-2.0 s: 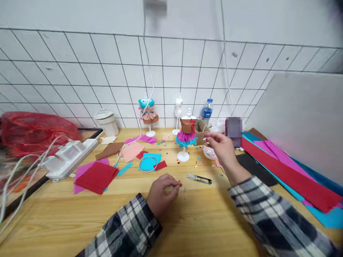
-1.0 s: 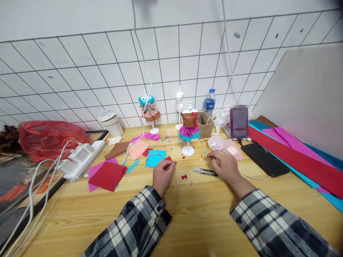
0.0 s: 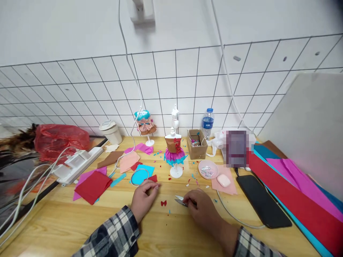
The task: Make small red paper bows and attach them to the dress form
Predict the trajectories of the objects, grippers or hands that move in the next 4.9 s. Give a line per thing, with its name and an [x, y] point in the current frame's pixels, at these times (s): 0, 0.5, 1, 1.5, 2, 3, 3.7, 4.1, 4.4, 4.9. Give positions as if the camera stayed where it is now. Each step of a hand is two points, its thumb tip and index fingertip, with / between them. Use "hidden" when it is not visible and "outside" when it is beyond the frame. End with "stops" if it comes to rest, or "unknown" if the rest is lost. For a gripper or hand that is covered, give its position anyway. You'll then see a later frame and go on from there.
left hand: [159, 186]/[161, 186] [157, 186]/[160, 187] [157, 187]/[159, 188] [158, 187]/[161, 187] [159, 190]/[161, 191] [164, 205]/[167, 206] [165, 205]/[167, 205] [165, 202]/[169, 202] [164, 206]/[170, 205] [161, 203]/[163, 198]
right hand: [192, 202]/[185, 204] [192, 200]/[184, 199] [190, 200]/[181, 199] [191, 201]/[183, 200] [193, 200]/[184, 199] [171, 199]/[168, 197] [169, 201]/[168, 203] [167, 203]/[165, 199] [170, 204]/[166, 202] [174, 196]/[171, 196]

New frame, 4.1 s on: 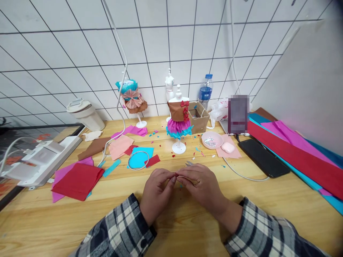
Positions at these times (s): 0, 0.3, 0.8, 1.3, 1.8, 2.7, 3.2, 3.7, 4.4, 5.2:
small red paper bow: [171, 180] [171, 180] [171, 180] [174, 179] [176, 184] [175, 186] [176, 187] [175, 188] [175, 190] [176, 183]
left hand: [176, 178]/[179, 177] [176, 182]/[182, 179] [170, 179]/[171, 175] [172, 180]/[171, 180] [173, 186]/[174, 185] [168, 184]/[172, 187] [170, 185]/[172, 190] [170, 186]/[172, 189] [170, 189]/[172, 192] [173, 184]/[175, 185]
right hand: [178, 178]/[175, 175] [183, 178]/[178, 177] [186, 169]/[182, 169] [181, 172]/[174, 166] [179, 184]/[188, 151] [182, 195]/[177, 177] [181, 194]/[175, 185] [181, 190]/[174, 186] [178, 190]/[173, 179] [179, 183]/[180, 184]

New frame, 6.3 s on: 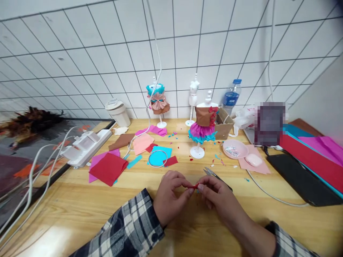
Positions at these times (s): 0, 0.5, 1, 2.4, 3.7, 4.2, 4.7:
mini dress form with brown top and magenta-blue skirt: [203, 126] [203, 127] [211, 131] [216, 135] [218, 135] [215, 135] [209, 129]
small red paper bow: [195, 186] [199, 180] [234, 145] [223, 119] [233, 118] [231, 119] [200, 113]
left hand: [193, 190]/[193, 189] [196, 150]/[193, 140] [200, 150]/[201, 153] [203, 157]/[203, 160] [202, 156]/[201, 159] stops
right hand: [198, 184]/[199, 188] [203, 179]/[203, 182] [245, 141]/[242, 143] [236, 115]/[232, 120] [245, 115]/[251, 123] [248, 117]/[250, 114] [246, 118]/[251, 106]

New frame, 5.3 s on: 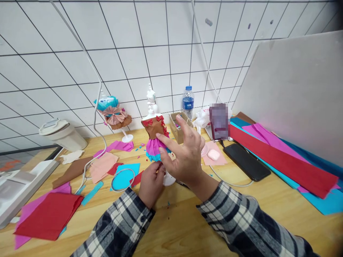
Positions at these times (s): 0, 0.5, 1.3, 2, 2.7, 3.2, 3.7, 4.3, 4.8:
small red paper rectangle: [137, 178] [137, 178] [145, 181] [151, 184] [152, 197] stops
thin white tape roll: [123, 179] [123, 179] [123, 179] [123, 179] [123, 182] [145, 201] [145, 206] [149, 204] [146, 206]
left hand: [166, 166]/[168, 168] [161, 164]/[164, 163] [159, 160]/[156, 161] [148, 188]/[150, 185] [124, 191]/[123, 192] [152, 211]/[152, 211] [157, 214]/[157, 214] [157, 212]/[158, 210] [150, 207]/[153, 212]
right hand: [162, 150]/[158, 136] [163, 166]/[157, 150] [183, 182]/[179, 180] [186, 178]/[183, 174] [149, 221]/[152, 204] [163, 207]/[161, 201] [163, 208]/[159, 208] [166, 205]/[163, 206] [168, 209]/[162, 212]

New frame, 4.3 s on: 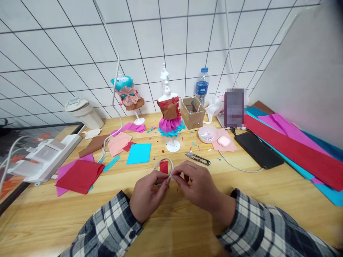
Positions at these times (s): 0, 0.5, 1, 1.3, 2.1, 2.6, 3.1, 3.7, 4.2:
thin white tape roll: [163, 171] [161, 172] [136, 155] stops
short strip of white double-sided tape: hidden [170, 178] [177, 174] [176, 181] [167, 170] [170, 179] [167, 179] [167, 178] [169, 183]
left hand: [168, 181]/[169, 180] [162, 176]/[164, 181] [140, 163]/[140, 157] [163, 180]/[164, 180] [168, 182]/[175, 177] [169, 185]/[174, 184] [167, 182]/[169, 185] [167, 182]/[170, 187] [169, 185]/[172, 188]
right hand: [177, 176]/[174, 176] [179, 178]/[173, 181] [180, 171]/[180, 173] [178, 177]/[178, 180] [174, 180]/[169, 176] [175, 181]/[171, 181] [171, 183]/[166, 183] [172, 184]/[167, 182] [174, 184]/[174, 185]

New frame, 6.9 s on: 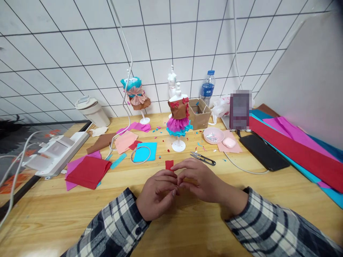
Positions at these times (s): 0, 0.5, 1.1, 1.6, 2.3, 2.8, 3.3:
left hand: [177, 191]/[181, 198] [178, 184]/[177, 177] [174, 177]/[175, 184] [188, 177]/[184, 175] [193, 181]/[191, 178] [168, 174]/[170, 173] [170, 177]/[171, 178]
right hand: [180, 184]/[179, 185] [183, 180]/[180, 181] [183, 178]/[176, 174] [196, 160]/[195, 157] [199, 160]/[198, 162] [195, 166]/[192, 165] [192, 154]/[194, 151]

